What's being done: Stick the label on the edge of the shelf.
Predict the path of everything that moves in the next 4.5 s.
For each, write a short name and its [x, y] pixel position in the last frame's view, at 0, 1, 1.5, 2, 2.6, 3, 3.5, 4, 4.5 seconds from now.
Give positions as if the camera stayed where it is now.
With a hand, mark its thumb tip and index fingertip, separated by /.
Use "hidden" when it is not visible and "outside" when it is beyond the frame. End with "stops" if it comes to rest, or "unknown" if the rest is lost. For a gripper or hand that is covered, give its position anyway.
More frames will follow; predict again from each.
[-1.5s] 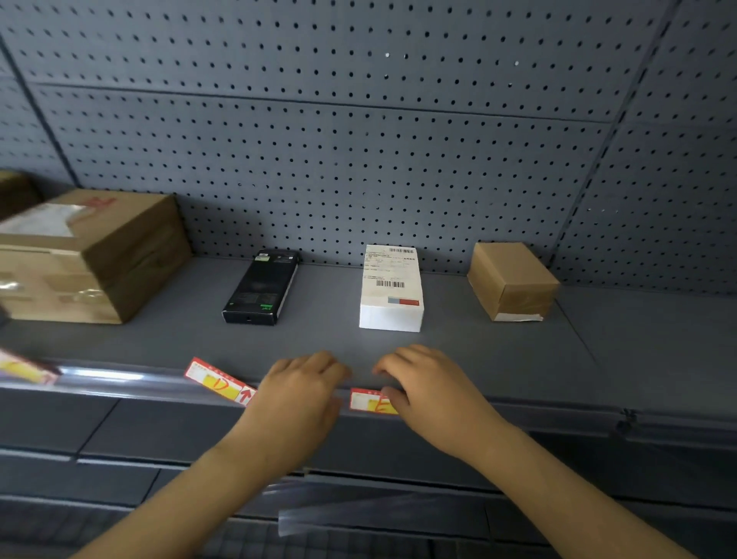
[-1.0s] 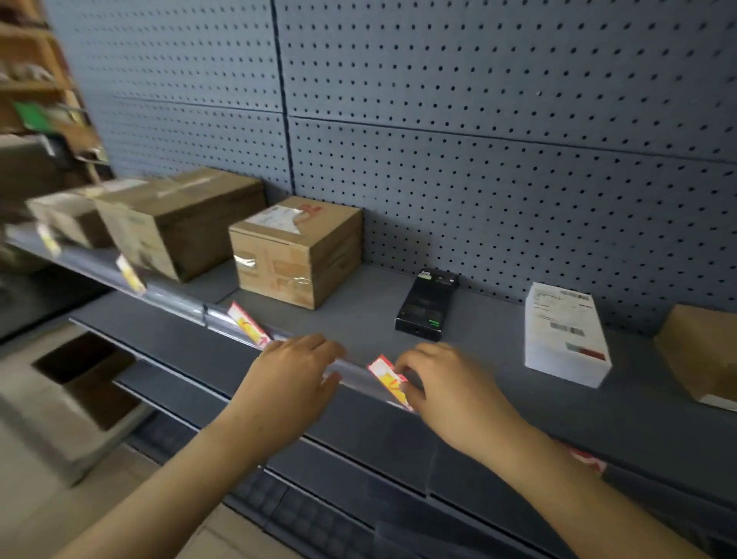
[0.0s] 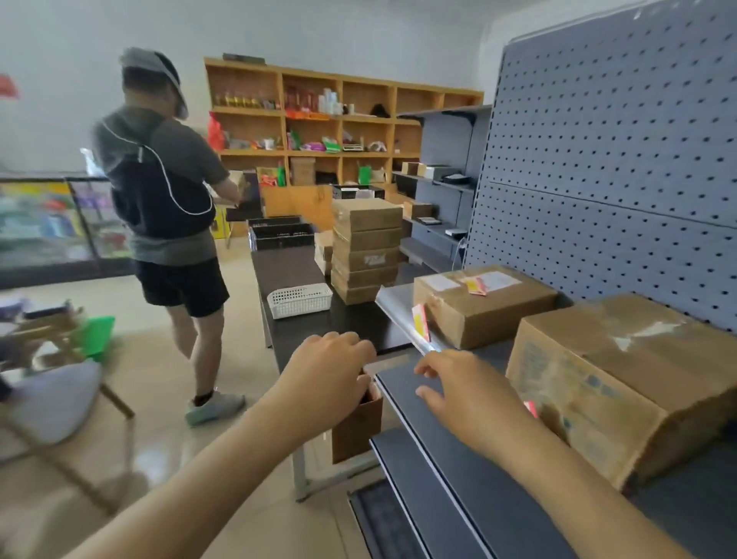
red and yellow label F: [476, 286] [476, 286] [473, 283] [475, 288] [537, 336] outside hidden hidden hidden
left hand: [379, 367]/[384, 347] [418, 251]/[430, 246] [454, 249]/[466, 247] [454, 246]/[470, 246] [485, 294]/[507, 293] [585, 523]/[644, 551] unknown
right hand: [413, 382]/[410, 363] [455, 263]/[463, 256] [462, 271]/[482, 279] [464, 279]/[478, 272] [524, 322]/[531, 325] outside unknown

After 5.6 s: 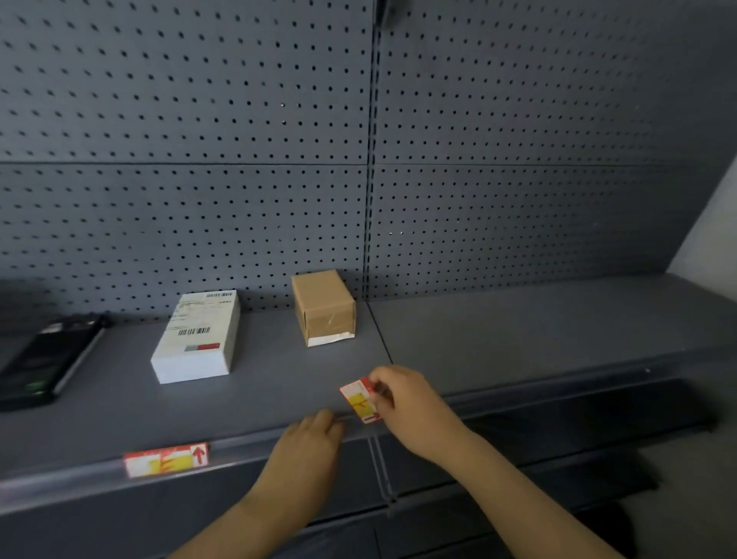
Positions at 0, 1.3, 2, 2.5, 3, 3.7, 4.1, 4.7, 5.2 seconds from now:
red and yellow label F: [362, 400] [350, 410] [332, 428] [328, 435] [330, 435] [341, 432] stops
left hand: [311, 501]/[336, 457] [336, 393]/[342, 363] [310, 436]/[325, 431] [301, 438]/[322, 426] [309, 432]/[330, 410] [147, 480]/[158, 455] [127, 469]/[142, 456] [123, 518]/[139, 489] [111, 517]/[133, 486]
right hand: [372, 391]/[367, 390] [366, 399]/[366, 387] [354, 406]/[343, 408] [382, 471]/[367, 456] [355, 421]/[343, 418] [212, 439]/[206, 430] [172, 443]/[172, 434] [185, 451]/[181, 439] [193, 454]/[184, 453]

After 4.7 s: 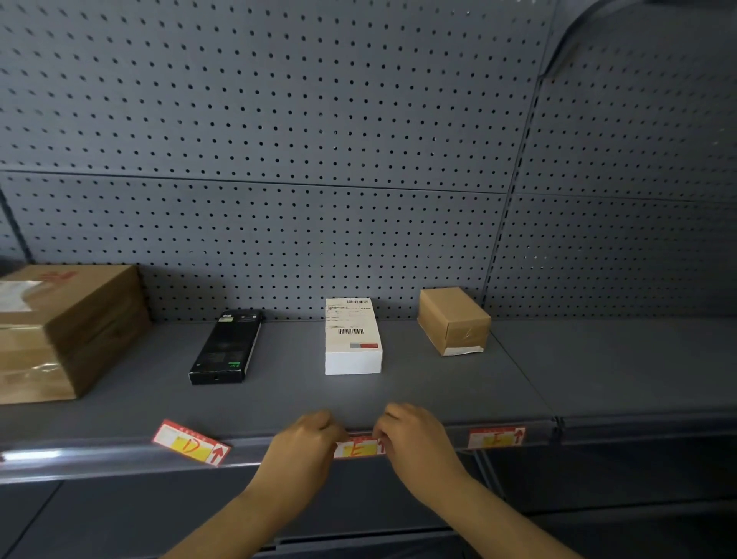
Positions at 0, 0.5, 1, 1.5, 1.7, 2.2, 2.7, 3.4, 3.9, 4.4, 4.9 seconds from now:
red and yellow label E: [358, 447] [353, 448] [338, 446] [345, 449] stops
red and yellow label D: [191, 444] [191, 444] [191, 444] [191, 444] [217, 452] [204, 448] [199, 459] [172, 459] [214, 456] stops
left hand: [325, 485]/[343, 461] [317, 483]/[337, 458] [269, 467]/[290, 448] [228, 456]/[239, 451] [176, 446]/[191, 450] [149, 450]/[158, 446] [129, 498]/[152, 478] [97, 503]/[137, 469] outside outside outside
right hand: [378, 434]/[369, 423] [382, 438]/[372, 436] [372, 485]/[359, 460] [363, 481]/[355, 459] [362, 479]/[354, 461] [198, 454]/[199, 440] [200, 460]/[195, 455] [176, 489]/[155, 482] outside outside outside

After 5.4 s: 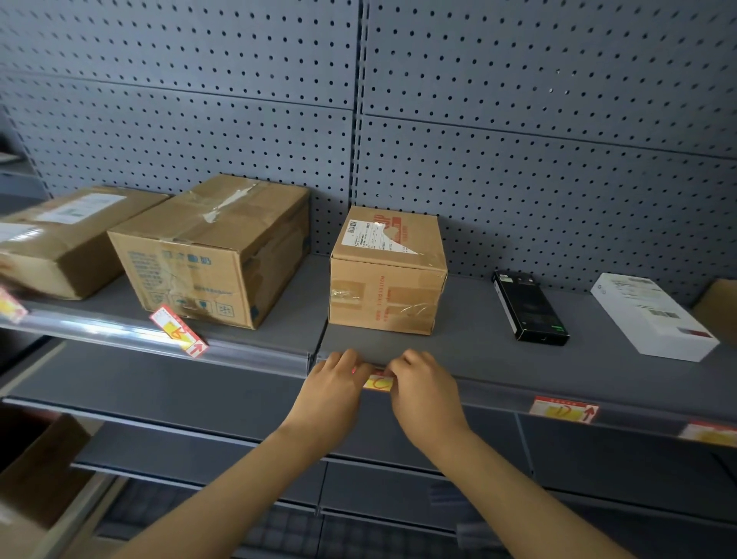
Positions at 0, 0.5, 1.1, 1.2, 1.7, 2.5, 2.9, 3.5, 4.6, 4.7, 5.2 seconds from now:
red and yellow label C: [379, 382] [399, 385] stops
red and yellow label B: [179, 331] [179, 331] [180, 339] [182, 340] [181, 335] [178, 345] [178, 347] [141, 343] [79, 331] stops
red and yellow label A: [9, 305] [9, 305] [9, 305] [9, 305] [9, 305] [9, 305] [9, 305] [9, 305] [21, 304] [23, 305] [25, 312]
left hand: [341, 408]/[365, 383] [255, 401]/[271, 375] [138, 340]/[155, 325] [142, 329]/[163, 318] [144, 322]/[171, 301] [142, 344]/[172, 331] [144, 341]/[170, 335] [111, 326]/[131, 314] outside outside outside
right hand: [402, 382]/[391, 375] [315, 366]/[312, 360] [189, 345]/[191, 334] [190, 341]/[193, 329] [187, 341]/[187, 328] [196, 348]/[190, 328] [199, 364]/[190, 347] [162, 334]/[161, 323] outside stops

